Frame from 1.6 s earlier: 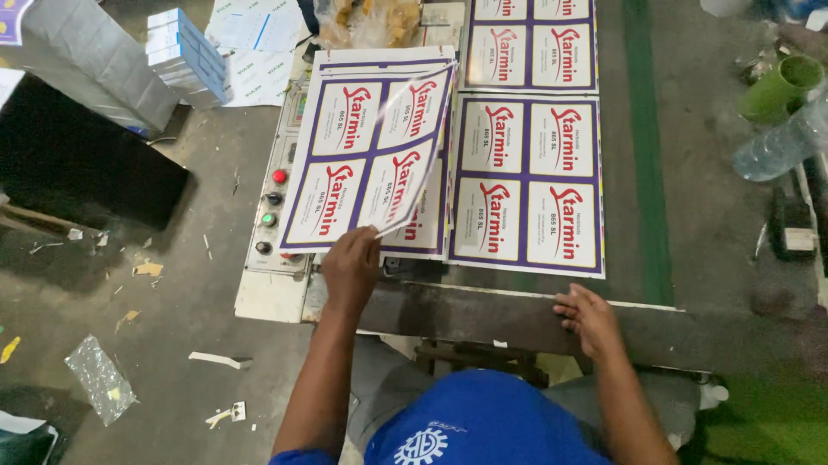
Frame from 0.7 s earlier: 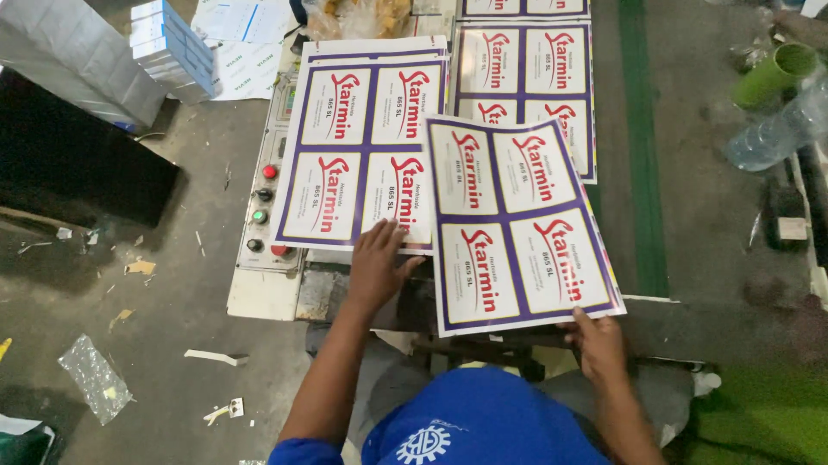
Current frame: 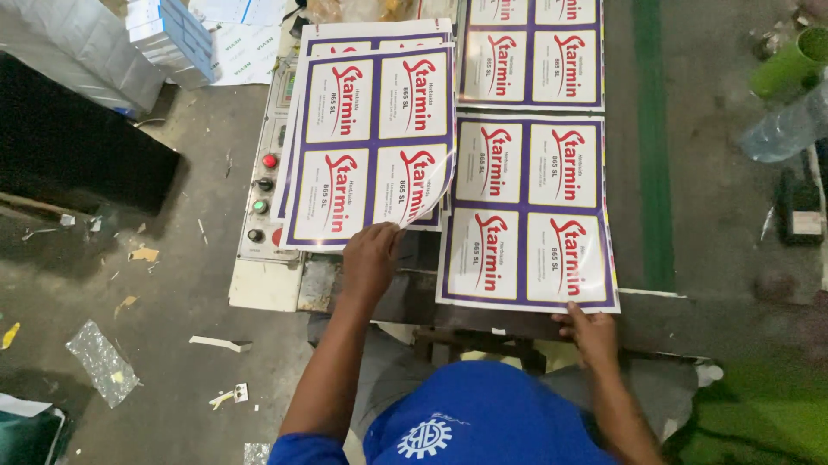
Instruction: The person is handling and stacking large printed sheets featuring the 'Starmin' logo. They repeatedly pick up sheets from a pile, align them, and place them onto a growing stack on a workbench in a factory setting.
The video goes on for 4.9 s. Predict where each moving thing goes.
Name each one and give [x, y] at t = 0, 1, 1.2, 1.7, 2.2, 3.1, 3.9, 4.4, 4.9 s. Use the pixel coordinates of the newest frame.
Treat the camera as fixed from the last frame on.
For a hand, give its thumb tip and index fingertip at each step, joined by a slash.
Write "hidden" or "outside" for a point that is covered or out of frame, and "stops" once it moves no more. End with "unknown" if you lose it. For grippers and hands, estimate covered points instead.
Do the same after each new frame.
Starmin printed sheet: [527, 209] [522, 40] [522, 40] [522, 40] [522, 40] [522, 40] hidden hidden hidden
Starmin printed sheet: [373, 145] [450, 206] [487, 216] [539, 229] [525, 196] [513, 29] stops
Starmin printed sheet: hidden [359, 133] [359, 133] [366, 138] [372, 145] [465, 213] [528, 229] [517, 184] [511, 138]
Starmin printed sheet: hidden hidden hidden hidden hidden [361, 134] [368, 140] [373, 152] [442, 205]
left hand: [399, 235]/[395, 229] [471, 281]/[465, 262] [419, 242]/[411, 225] [392, 237]/[389, 227] [402, 236]/[399, 232] [470, 276]/[463, 260] [393, 227]/[391, 219] [406, 239]/[403, 232] [499, 310]/[498, 288]
right hand: [570, 303]/[569, 298] [533, 288]/[529, 282] [568, 301]/[566, 296] [602, 325]/[602, 318] [576, 286]/[576, 278] [539, 296]/[536, 286] [589, 327]/[589, 319] [579, 283]/[575, 281] [512, 298]/[506, 288]

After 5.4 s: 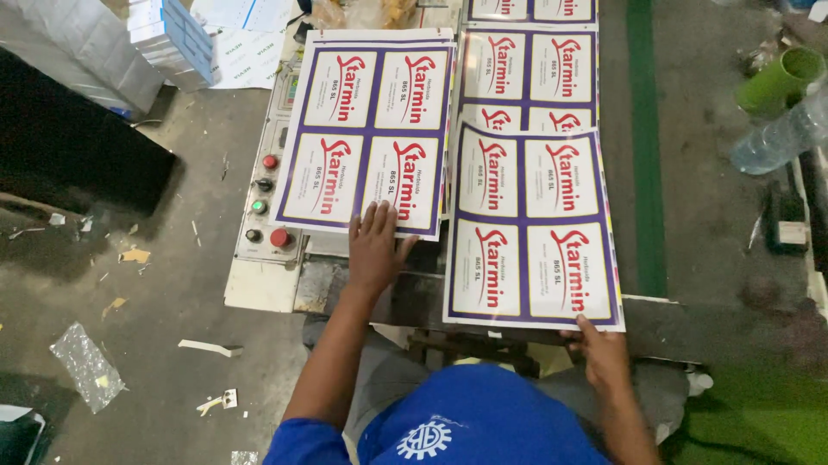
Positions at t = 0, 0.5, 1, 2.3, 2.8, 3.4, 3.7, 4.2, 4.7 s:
Starmin printed sheet: [527, 222] [529, 239] [526, 201] [522, 13] [522, 13] [522, 13] [522, 13] [522, 13] hidden
Starmin printed sheet: [369, 133] [374, 143] [388, 158] [533, 237] [521, 224] outside stops
Starmin printed sheet: hidden hidden hidden [370, 137] [375, 140] [389, 169] [432, 204] [508, 220] [531, 236]
Starmin printed sheet: hidden hidden hidden hidden hidden [349, 119] [349, 119] [349, 119] [369, 129]
left hand: [414, 238]/[397, 213] [392, 231]/[390, 220] [408, 242]/[406, 232] [404, 247]/[392, 223] [402, 228]/[399, 223] [430, 261]/[427, 253] [489, 304]/[487, 292] [409, 235]/[398, 214] [396, 236]/[388, 220]
right hand: [579, 319]/[581, 308] [584, 340]/[584, 330] [578, 294]/[573, 292] [596, 335]/[597, 327] [578, 326]/[578, 319] [553, 298]/[548, 290] [512, 296]/[503, 291] [582, 316]/[578, 310] [598, 338]/[595, 331]

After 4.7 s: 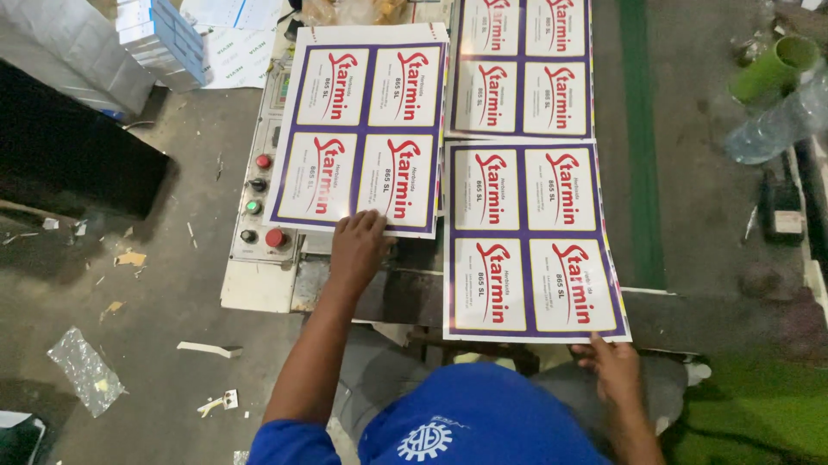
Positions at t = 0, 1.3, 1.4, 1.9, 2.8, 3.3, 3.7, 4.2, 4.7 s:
Starmin printed sheet: [527, 235] outside outside outside outside outside outside hidden hidden
Starmin printed sheet: [361, 132] [379, 194] [381, 198] [501, 216] [545, 148] stops
Starmin printed sheet: hidden [340, 127] [340, 127] [340, 127] [381, 152] [460, 211] [510, 226] [525, 232] [525, 185]
Starmin printed sheet: hidden hidden hidden hidden hidden [354, 132] [354, 132] [361, 127] [376, 158]
left hand: [391, 237]/[383, 221] [484, 297]/[481, 283] [475, 288]/[472, 274] [390, 236]/[378, 212] [404, 249]/[402, 238] [489, 303]/[484, 287] [394, 239]/[372, 207] [376, 207]/[372, 206] [404, 248]/[401, 245]
right hand: [595, 334]/[592, 327] [506, 280]/[498, 278] [518, 282]/[512, 278] [586, 307]/[587, 301] [559, 282]/[553, 281] [513, 292]/[509, 282] [579, 293]/[579, 282] [587, 336]/[586, 330] [562, 279]/[557, 276]

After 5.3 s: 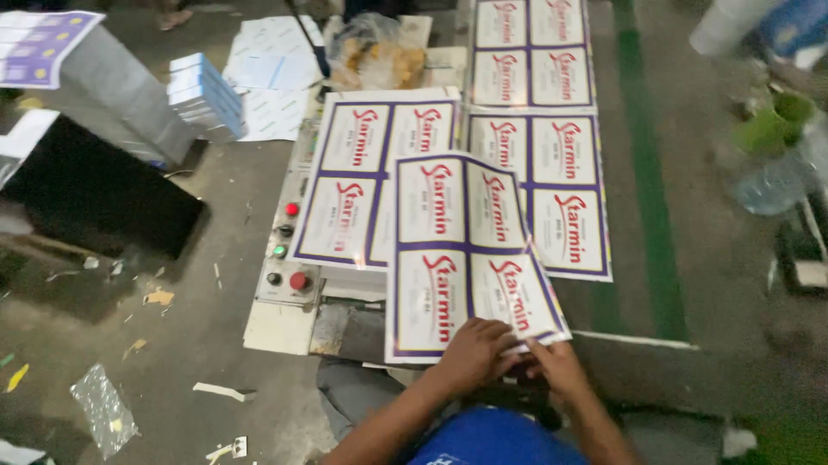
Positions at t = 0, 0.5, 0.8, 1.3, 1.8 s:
Starmin printed sheet: [467, 249] [534, 266] [541, 278] [527, 247] [530, 204]
left hand: [509, 350]/[508, 335] [394, 275]/[383, 247] [383, 258]/[378, 258] [374, 252]/[371, 250] [373, 255]/[372, 249]
right hand: [531, 340]/[526, 333] [603, 354]/[602, 339] [614, 379]/[609, 374] [577, 342]/[574, 335] [581, 321]/[573, 317]

